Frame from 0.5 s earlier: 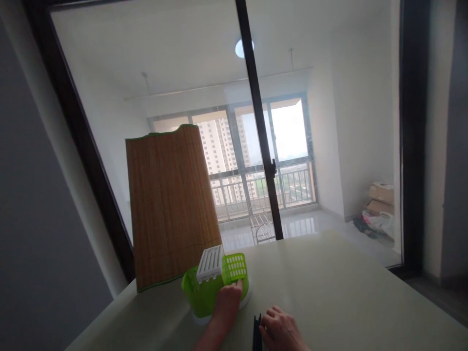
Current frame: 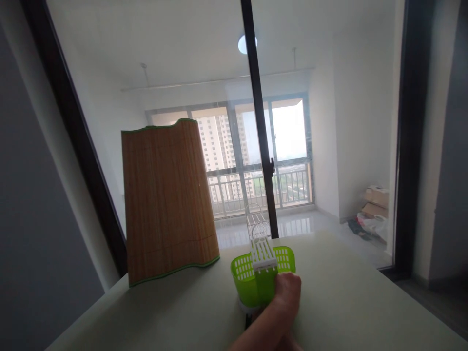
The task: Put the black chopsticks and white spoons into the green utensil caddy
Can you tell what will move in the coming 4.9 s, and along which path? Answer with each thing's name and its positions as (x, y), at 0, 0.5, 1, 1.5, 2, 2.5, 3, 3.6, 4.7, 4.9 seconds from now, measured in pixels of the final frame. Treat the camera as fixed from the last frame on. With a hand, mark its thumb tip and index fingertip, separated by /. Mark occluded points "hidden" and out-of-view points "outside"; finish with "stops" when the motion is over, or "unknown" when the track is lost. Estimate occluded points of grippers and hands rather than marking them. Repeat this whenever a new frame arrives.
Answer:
green utensil caddy: (237, 280) (271, 277) stops
pair of black chopsticks: hidden hidden outside outside outside (233, 331) (219, 324) (224, 325) (254, 255) (254, 254)

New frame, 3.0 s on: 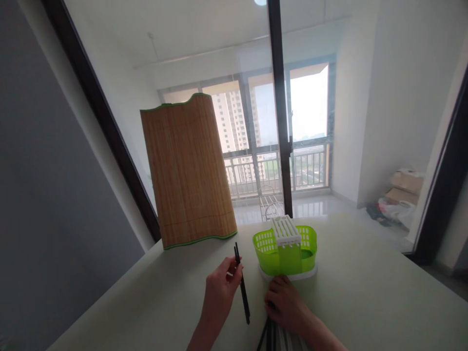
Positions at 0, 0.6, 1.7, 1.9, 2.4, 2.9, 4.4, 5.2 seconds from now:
pair of black chopsticks: (242, 283) (247, 284) (270, 231) stops
pair of black chopsticks: hidden hidden hidden hidden (264, 328) (252, 313) (248, 295) (265, 231)
left hand: (242, 265)/(242, 261) (247, 275)/(250, 273) (268, 222)/(268, 226) (266, 227)/(265, 224) (261, 334)/(264, 321) (242, 336)/(249, 332) (249, 288)/(252, 286) (267, 220)/(267, 222)
right hand: (270, 306)/(267, 305) (260, 324)/(252, 306) (259, 320)/(257, 309) (265, 305)/(259, 302) (271, 288)/(267, 291) (268, 298)/(268, 305) (256, 329)/(260, 327) (259, 315)/(263, 319)

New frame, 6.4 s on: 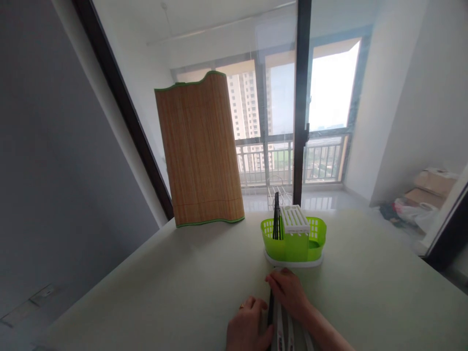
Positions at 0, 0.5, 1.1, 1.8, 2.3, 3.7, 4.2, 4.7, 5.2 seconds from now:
pair of black chopsticks: (271, 310) (250, 289) (252, 268) (256, 275) (261, 205) (273, 219) stops
white spoon: hidden hidden hidden hidden hidden (278, 289) (262, 269) (256, 245) (268, 219)
left hand: (265, 327)/(267, 311) (237, 308)/(240, 308) (256, 283)/(258, 281) (256, 265)/(256, 263) (257, 197)/(256, 195) (275, 273)/(276, 273) (256, 255)/(256, 257) (249, 236)/(250, 235) (264, 208)/(263, 208)
right hand: (267, 276)/(269, 288) (263, 288)/(267, 297) (255, 315)/(258, 310) (257, 304)/(260, 304) (263, 290)/(259, 291) (278, 261)/(276, 265) (266, 277)/(264, 270) (268, 281)/(262, 274) (271, 278)/(264, 274)

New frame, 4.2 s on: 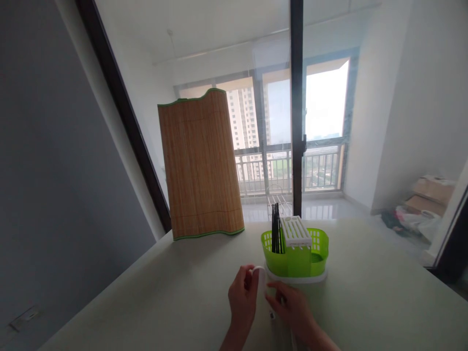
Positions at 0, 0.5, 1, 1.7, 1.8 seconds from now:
white spoon: (264, 287) (257, 260) (268, 231) (270, 234) (270, 234)
left hand: (257, 271)/(257, 273) (250, 250)/(251, 249) (265, 220)/(264, 220) (260, 240)/(260, 237) (264, 256)/(265, 255)
right hand: (269, 296)/(266, 287) (270, 300)/(264, 292) (273, 296)/(266, 292) (277, 284)/(272, 286) (280, 280)/(276, 282)

